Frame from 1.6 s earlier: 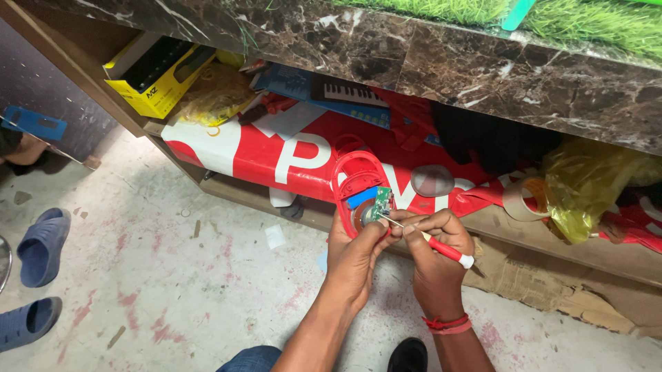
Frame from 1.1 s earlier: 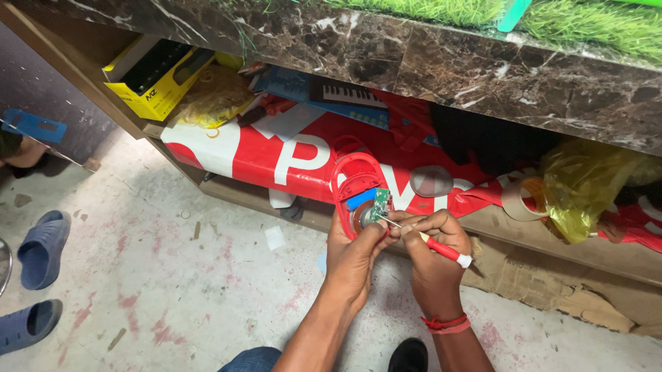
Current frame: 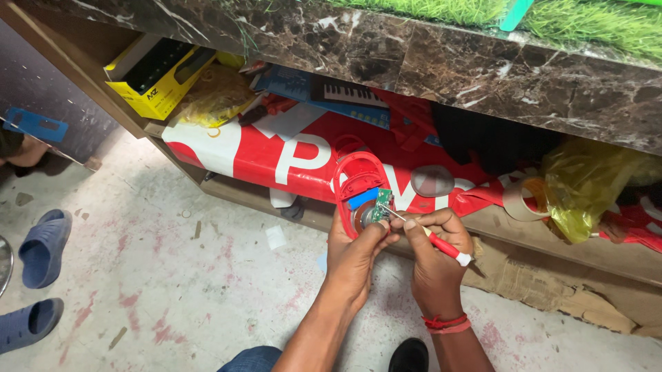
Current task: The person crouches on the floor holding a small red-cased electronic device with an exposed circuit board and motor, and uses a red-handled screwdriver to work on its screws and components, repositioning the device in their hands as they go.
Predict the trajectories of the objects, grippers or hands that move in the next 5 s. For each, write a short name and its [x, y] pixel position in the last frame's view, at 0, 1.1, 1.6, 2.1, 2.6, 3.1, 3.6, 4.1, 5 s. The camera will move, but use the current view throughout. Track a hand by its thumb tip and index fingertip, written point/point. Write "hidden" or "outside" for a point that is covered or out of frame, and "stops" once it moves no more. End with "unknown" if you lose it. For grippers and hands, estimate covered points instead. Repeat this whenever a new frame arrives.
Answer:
right hand: [411, 221]/[418, 223] [404, 227]/[414, 227] [401, 230]/[412, 229] [398, 232]/[409, 229] [401, 229]/[410, 228] [404, 222]/[411, 220] [406, 223]/[414, 221] [407, 223]/[414, 220] [413, 222]/[419, 220]

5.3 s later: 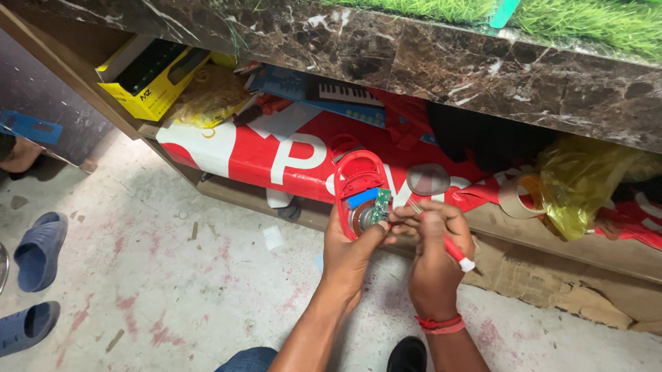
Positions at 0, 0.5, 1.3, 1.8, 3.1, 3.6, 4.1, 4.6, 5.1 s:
red-handled screwdriver: [445, 240] [431, 229] [434, 230] [430, 229] [424, 226] [424, 228] [415, 228] [408, 231] [419, 229]
left hand: [384, 225]/[371, 191] [389, 236]/[376, 190] [381, 223]/[371, 189] [377, 223]/[366, 187] [384, 222]/[366, 190] [389, 224]/[366, 191] [381, 219]/[360, 191] [372, 216]/[357, 195] [365, 220]/[365, 192]
right hand: [431, 218]/[420, 207] [390, 225]/[408, 202] [407, 225]/[410, 209] [396, 223]/[407, 203] [400, 220]/[403, 199] [402, 218]/[399, 205] [395, 220]/[389, 211] [384, 227]/[384, 210] [389, 224]/[396, 204]

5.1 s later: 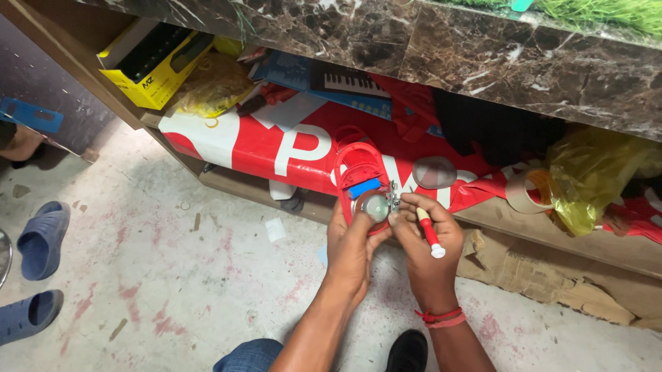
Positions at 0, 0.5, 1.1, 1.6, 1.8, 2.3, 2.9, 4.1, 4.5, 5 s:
red-cased electronic device with exposed circuit board: [364, 188] [369, 188] [365, 188] [365, 187] [365, 187] [372, 190] [386, 190] [379, 191] stops
left hand: [371, 212]/[371, 185] [360, 210]/[374, 189] [354, 202]/[369, 185] [355, 203]/[367, 184] [356, 205]/[368, 184] [358, 208]/[372, 184] [371, 216]/[376, 183] stops
right hand: [395, 217]/[402, 197] [404, 213]/[414, 194] [407, 209]/[412, 198] [406, 210]/[409, 200] [406, 210]/[409, 200] [409, 213]/[410, 199] [388, 221]/[401, 203] stops

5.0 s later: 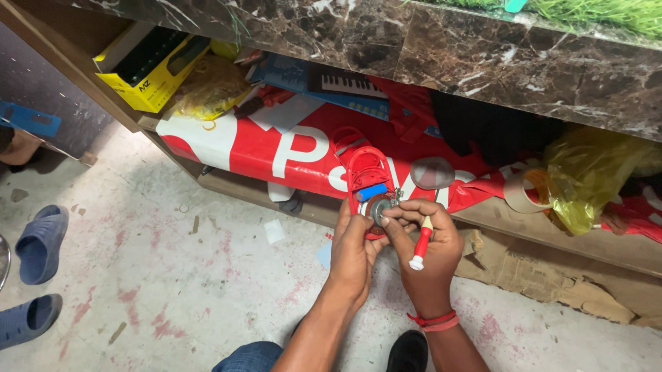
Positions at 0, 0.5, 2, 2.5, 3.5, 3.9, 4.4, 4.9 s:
red-handled screwdriver: [426, 229] [427, 230] [431, 229] [436, 229] [446, 229] [445, 231] [445, 234] [424, 240]
right hand: [388, 220]/[402, 206] [389, 219]/[404, 205] [393, 217]/[407, 206] [398, 215]/[413, 206] [411, 212]/[425, 205] [411, 213]/[424, 208] [409, 214]/[421, 210] [385, 223]/[401, 214]

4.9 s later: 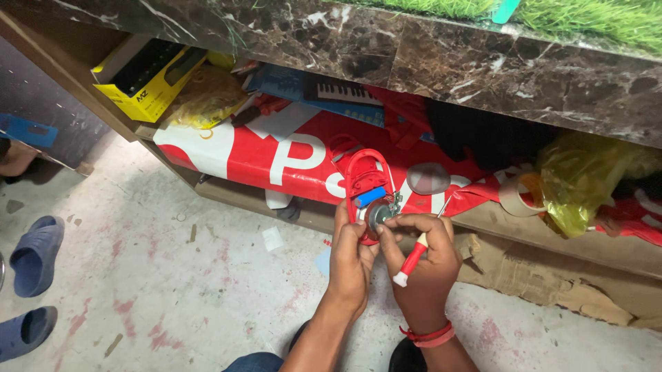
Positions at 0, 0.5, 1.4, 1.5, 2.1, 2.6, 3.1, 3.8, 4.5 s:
red-handled screwdriver: [421, 245] [437, 235] [430, 235] [431, 235] [432, 233] [432, 233] [433, 232] [431, 232] [427, 232]
right hand: [382, 228]/[398, 220] [396, 220]/[417, 211] [387, 223]/[410, 211] [390, 222]/[411, 211] [394, 221]/[413, 210] [393, 221]/[412, 210] [391, 219]/[412, 210] [391, 219]/[410, 210] [385, 224]/[406, 211]

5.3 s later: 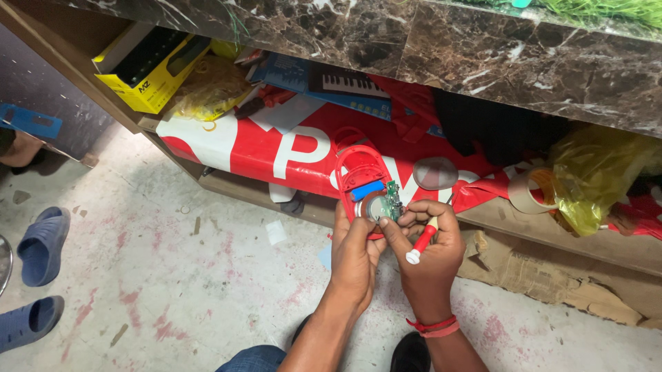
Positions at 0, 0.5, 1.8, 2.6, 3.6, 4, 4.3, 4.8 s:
right hand: [385, 222]/[409, 207] [384, 223]/[410, 208] [390, 220]/[411, 208] [402, 214]/[416, 209] [398, 217]/[416, 208] [388, 218]/[413, 201] [384, 221]/[410, 196] [383, 221]/[406, 194]

